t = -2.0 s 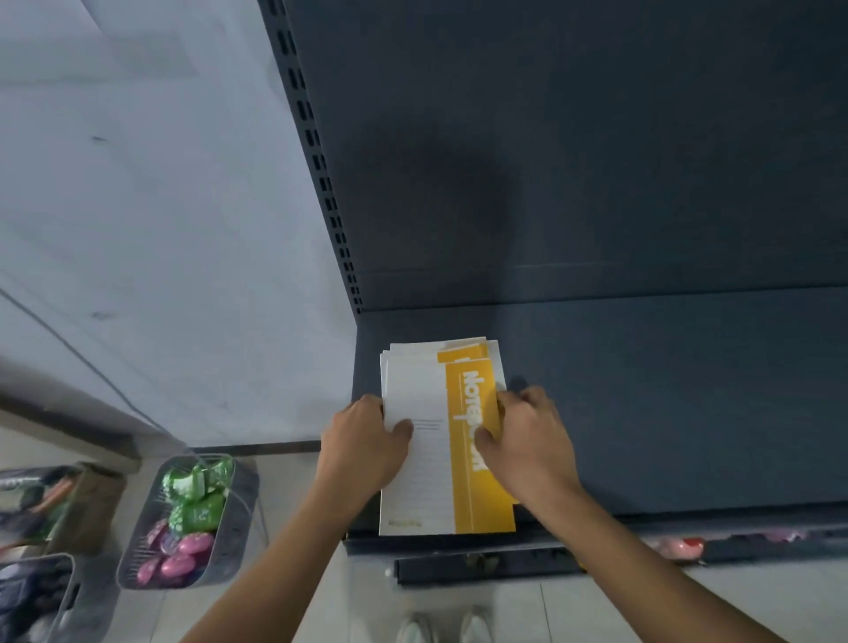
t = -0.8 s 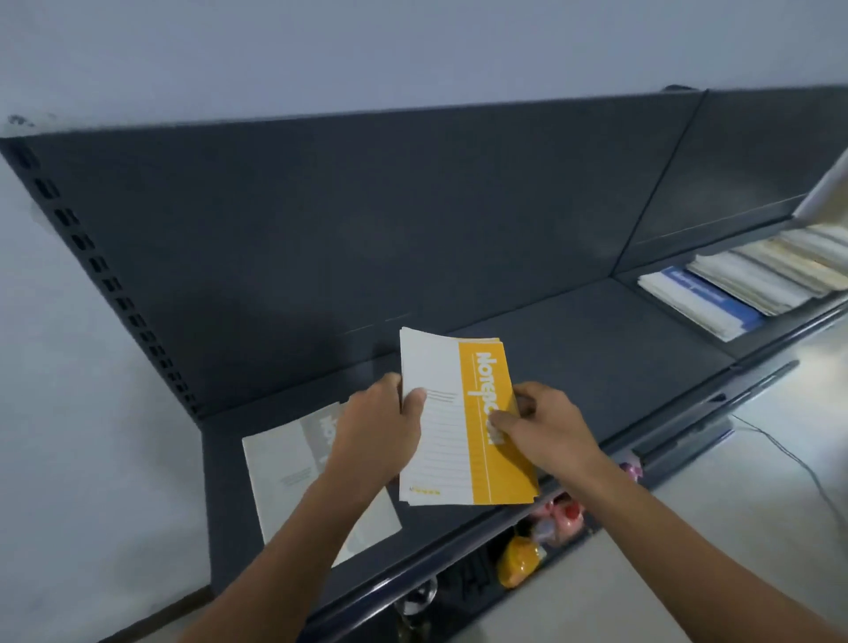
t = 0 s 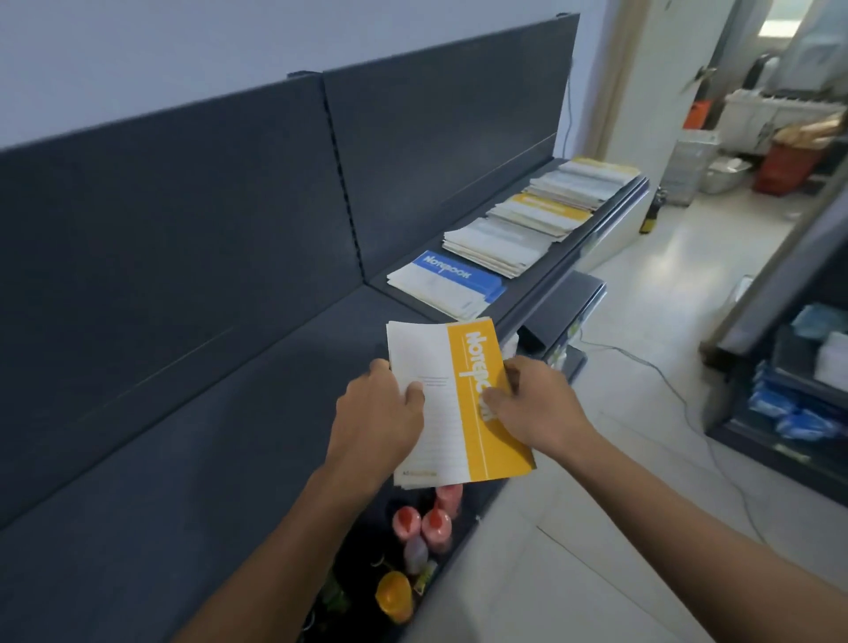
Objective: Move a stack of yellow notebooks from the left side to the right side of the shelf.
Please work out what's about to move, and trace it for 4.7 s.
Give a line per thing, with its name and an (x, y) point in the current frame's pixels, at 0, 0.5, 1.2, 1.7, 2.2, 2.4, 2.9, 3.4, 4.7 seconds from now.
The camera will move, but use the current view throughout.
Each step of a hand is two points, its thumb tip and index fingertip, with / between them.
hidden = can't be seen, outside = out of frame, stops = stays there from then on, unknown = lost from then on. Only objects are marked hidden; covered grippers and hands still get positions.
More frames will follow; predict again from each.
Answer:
thin stack of yellow notebooks: (454, 402) (578, 312) (670, 225) (721, 175) (686, 143) (667, 137) (634, 134) (631, 139) (625, 131)
left hand: (415, 374)/(394, 374) (537, 293)/(514, 277) (633, 214)/(617, 207) (676, 174)/(664, 171) (648, 148)/(638, 144) (632, 143)/(622, 139) (605, 150)/(594, 148) (602, 160)/(589, 157) (568, 189)/(553, 192)
right hand: (487, 384)/(497, 382) (598, 315)/(602, 314) (682, 234)/(686, 236) (715, 191)/(719, 190) (681, 159)/(683, 155) (665, 148)/(662, 149) (620, 150)/(614, 150) (612, 160)/(604, 160) (569, 179)/(558, 180)

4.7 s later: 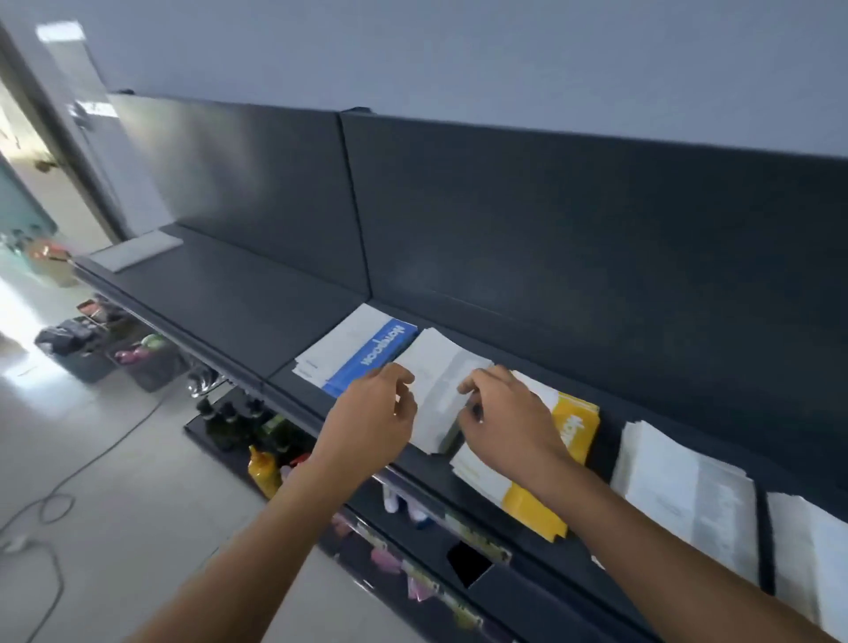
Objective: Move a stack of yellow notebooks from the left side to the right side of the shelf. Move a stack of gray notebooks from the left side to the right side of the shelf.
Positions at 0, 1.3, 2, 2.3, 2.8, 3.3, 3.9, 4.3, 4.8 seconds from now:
left hand: (404, 389)/(411, 377) (68, 296)/(77, 294) (11, 255)/(25, 256) (49, 243)/(60, 244) (105, 234)/(112, 232) (127, 237)/(128, 235) (127, 223)/(130, 224) (129, 221)/(139, 218) (135, 229)/(148, 227)
right hand: (465, 401)/(459, 387) (111, 291)/(112, 288) (58, 260)/(61, 256) (88, 248)/(91, 246) (138, 243)/(153, 243) (142, 247)/(149, 250) (141, 237)/(155, 239) (141, 237)/(152, 238) (138, 253)/(148, 256)

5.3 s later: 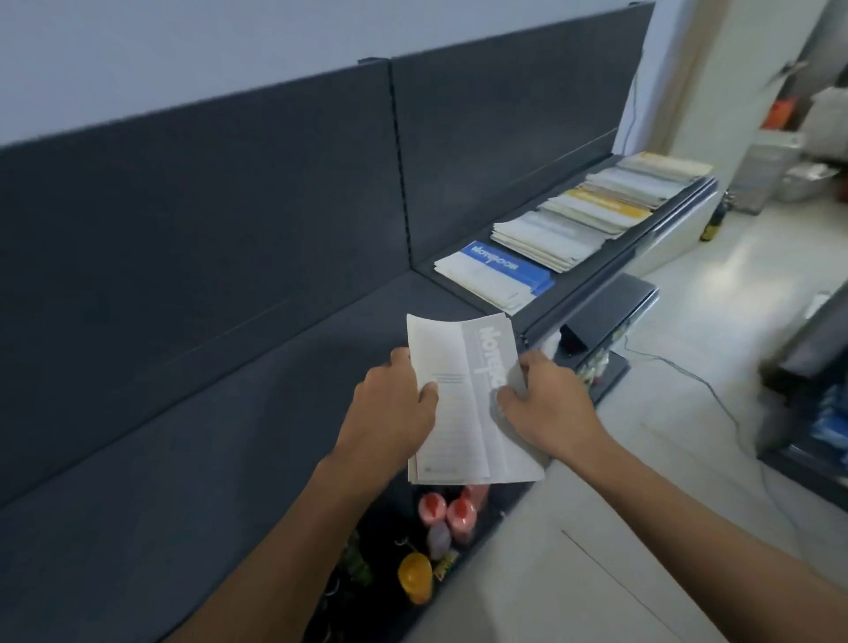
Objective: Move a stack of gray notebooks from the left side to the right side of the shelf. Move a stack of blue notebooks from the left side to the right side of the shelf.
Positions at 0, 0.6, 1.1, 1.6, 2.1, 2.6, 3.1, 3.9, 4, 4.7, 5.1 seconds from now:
thin stack of gray notebooks: (468, 400) (632, 326) (695, 250) (757, 211) (712, 188) (598, 203) (558, 233) hidden hidden hidden hidden
left hand: (431, 377)/(412, 359) (604, 284)/(590, 272) (673, 215)/(658, 206) (738, 179)/(725, 175) (693, 163)/(680, 163) (576, 187)/(559, 185) (537, 224)/(524, 225) (503, 239)/(486, 247) (489, 249)/(474, 256) (473, 274)/(464, 287) (474, 264)/(473, 269)
right hand: (505, 384)/(518, 376) (665, 317)/(675, 315) (731, 237)/(737, 235) (788, 199)/(793, 197) (732, 176)/(730, 171) (611, 185)/(602, 181) (566, 216)/(569, 214) (540, 212)/(528, 210) (528, 222)/(519, 222) (498, 256)/(505, 251) (503, 256)/(502, 253)

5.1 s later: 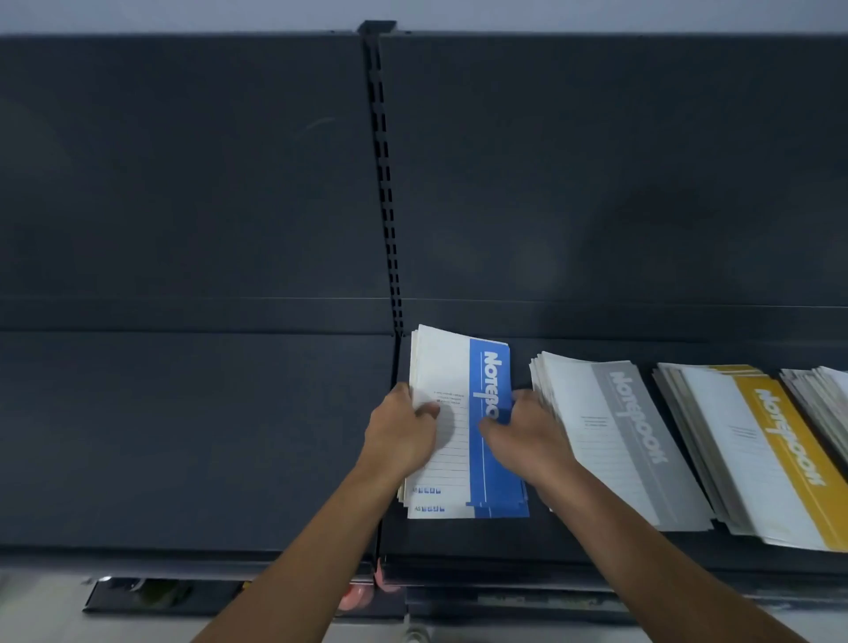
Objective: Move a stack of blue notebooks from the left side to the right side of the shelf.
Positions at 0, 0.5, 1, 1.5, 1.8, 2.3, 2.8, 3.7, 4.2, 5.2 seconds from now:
stack of blue notebooks: (461, 424) (475, 381) (479, 399) (459, 438) (458, 442) (448, 442) stops
stack of gray notebooks: (617, 437) (617, 437) (617, 437) (617, 437) (617, 437) (617, 437) (638, 448) (639, 445) (690, 413) (664, 424)
left hand: (427, 398)/(423, 404) (429, 383)/(430, 361) (431, 413)/(435, 387) (419, 425)/(409, 422) (420, 425)/(405, 430) (459, 392)/(435, 371) (583, 417)/(549, 415) (592, 419)/(581, 413) (630, 426)/(606, 372) (627, 454)/(593, 396)
right hand: (486, 414)/(500, 405) (509, 398)/(520, 380) (513, 414)/(517, 387) (492, 419)/(506, 424) (485, 421)/(498, 427) (532, 383)/(545, 377) (641, 412)/(648, 417) (639, 425)/(645, 417) (682, 413)/(703, 371) (658, 446)/(687, 397)

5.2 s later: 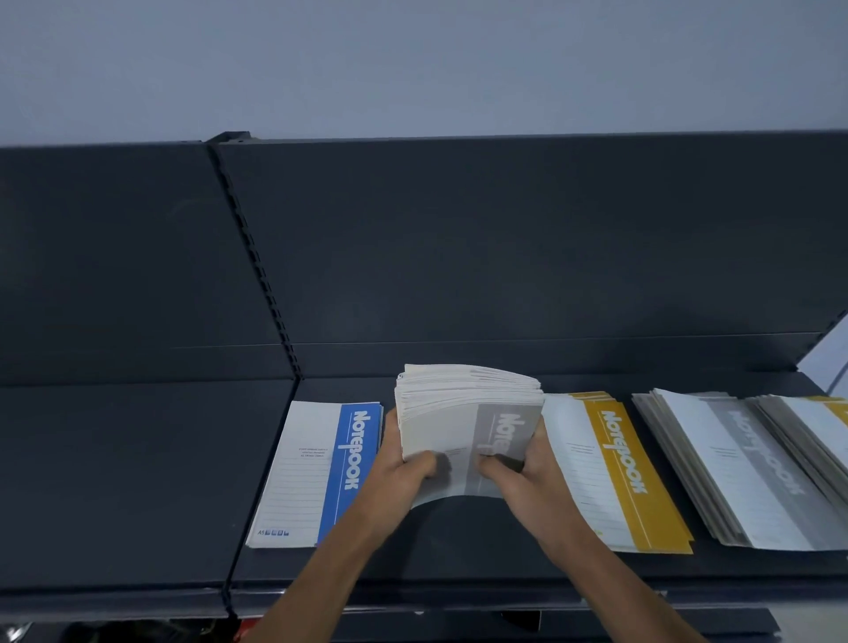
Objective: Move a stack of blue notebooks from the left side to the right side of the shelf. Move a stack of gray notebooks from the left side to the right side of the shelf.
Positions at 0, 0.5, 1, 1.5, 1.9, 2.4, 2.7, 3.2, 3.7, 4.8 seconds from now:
stack of gray notebooks: (466, 435) (460, 448) (456, 466) (448, 465) stops
stack of yellow notebooks: (613, 468) (613, 468) (613, 468) (613, 468) (600, 473) (608, 454) (650, 404) (644, 431) (650, 434) (603, 463)
left hand: (435, 463)/(428, 417) (436, 431)/(422, 433) (434, 445)/(412, 444) (542, 423)/(526, 392) (584, 456)/(540, 428) (597, 428)/(576, 417) (622, 410)/(609, 375) (632, 442)/(592, 392) (629, 440)/(593, 389) (576, 431)/(543, 438)
right hand: (474, 458)/(494, 412) (475, 428)/(487, 427) (474, 445)/(490, 458) (603, 419)/(620, 408) (621, 447)/(631, 450) (635, 437)/(636, 436) (668, 408)/(691, 385) (646, 442)/(678, 407) (653, 448)/(673, 400) (600, 449)/(617, 453)

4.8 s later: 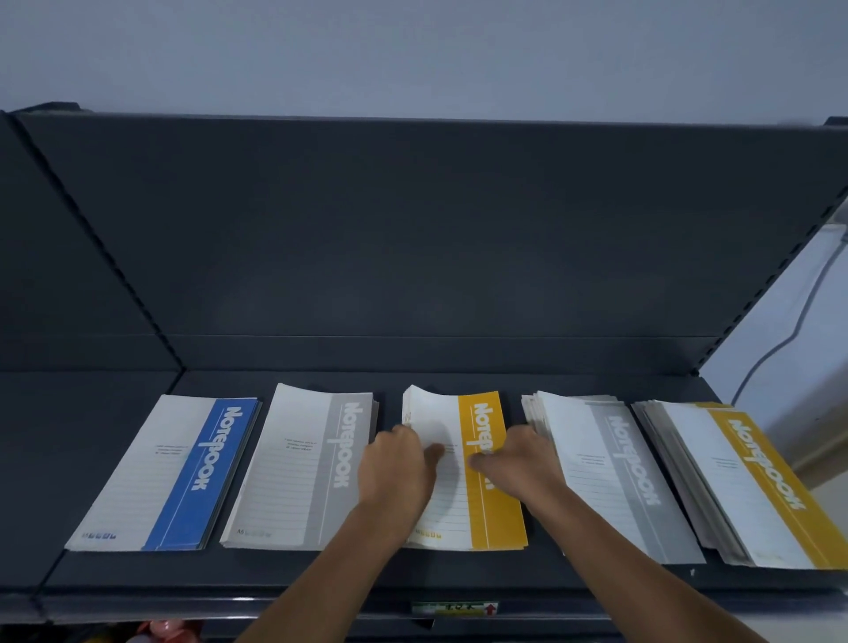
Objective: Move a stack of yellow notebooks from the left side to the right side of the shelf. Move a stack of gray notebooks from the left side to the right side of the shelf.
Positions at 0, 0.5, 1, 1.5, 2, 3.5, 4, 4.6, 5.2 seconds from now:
stack of gray notebooks: (615, 475) (615, 475) (590, 475) (587, 471) (604, 432) (635, 443) (604, 466) (605, 474) (608, 476)
left hand: (439, 434)/(411, 439) (482, 414)/(458, 397) (594, 463)/(554, 435) (596, 462)/(555, 453) (611, 445)/(582, 408) (620, 454)/(609, 416) (573, 432)/(547, 445) (572, 439)/(540, 445) (734, 461)/(675, 412)
right hand: (469, 452)/(486, 457) (525, 426)/(546, 414) (625, 470)/(646, 459) (628, 461)/(631, 463) (652, 447)/(658, 414) (657, 477)/(683, 434) (644, 467)/(656, 470) (630, 470)/(655, 473) (773, 460)/(781, 451)

